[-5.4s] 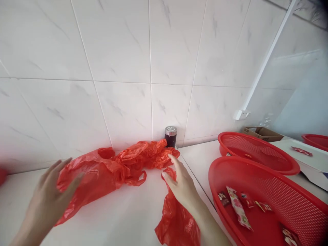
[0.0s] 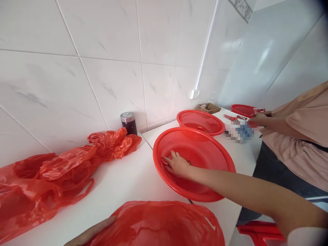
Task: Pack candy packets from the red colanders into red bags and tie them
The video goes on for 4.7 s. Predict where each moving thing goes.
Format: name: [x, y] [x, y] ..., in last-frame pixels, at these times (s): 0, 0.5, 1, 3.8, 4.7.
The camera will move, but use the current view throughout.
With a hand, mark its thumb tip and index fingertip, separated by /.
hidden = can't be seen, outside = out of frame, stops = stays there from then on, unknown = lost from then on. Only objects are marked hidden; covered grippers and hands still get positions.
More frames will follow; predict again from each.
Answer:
red plastic bag: hidden hidden [147, 224] outside [95, 242]
bunch of candy packets: [167, 163] [162, 147] [146, 223] hidden hidden
right hand: [166, 165]/[163, 158] [154, 148]/[155, 149] [154, 174]/[148, 168] outside [134, 194]/[143, 200]

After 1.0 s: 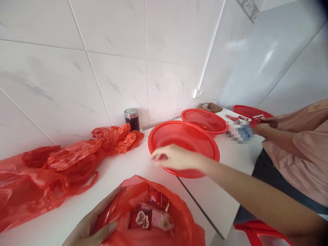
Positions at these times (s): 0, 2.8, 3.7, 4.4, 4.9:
red plastic bag: [151, 215] outside [103, 228] [119, 200] [125, 199]
left hand: [115, 220]/[119, 189] [86, 185]/[94, 201] outside [100, 184]/[106, 188] [102, 194]/[104, 191]
right hand: [159, 168]/[153, 163] outside/[45, 243] [140, 186]/[148, 193] [134, 179]/[141, 178] [138, 182]/[140, 178]

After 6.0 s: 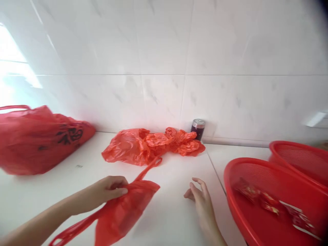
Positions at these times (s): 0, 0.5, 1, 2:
red plastic bag: [189, 145] [189, 145] [187, 143] [211, 222]
right hand: [191, 182]/[192, 179] [185, 164]/[186, 158] [200, 147]/[200, 140] [242, 198]/[243, 198]

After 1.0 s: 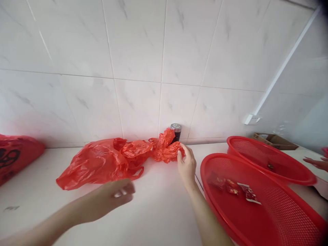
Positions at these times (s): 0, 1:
red plastic bag: [169, 149] [199, 226]
right hand: [181, 152]/[180, 145] [220, 194]/[220, 193]

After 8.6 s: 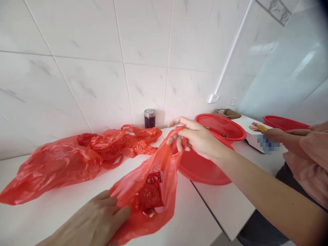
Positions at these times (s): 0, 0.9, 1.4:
red plastic bag: [148, 191] [150, 209] [148, 188]
bunch of red candy packets: [150, 193] [161, 197] hidden
right hand: [178, 132]/[171, 128] [174, 141]/[173, 137] [141, 218]/[144, 218]

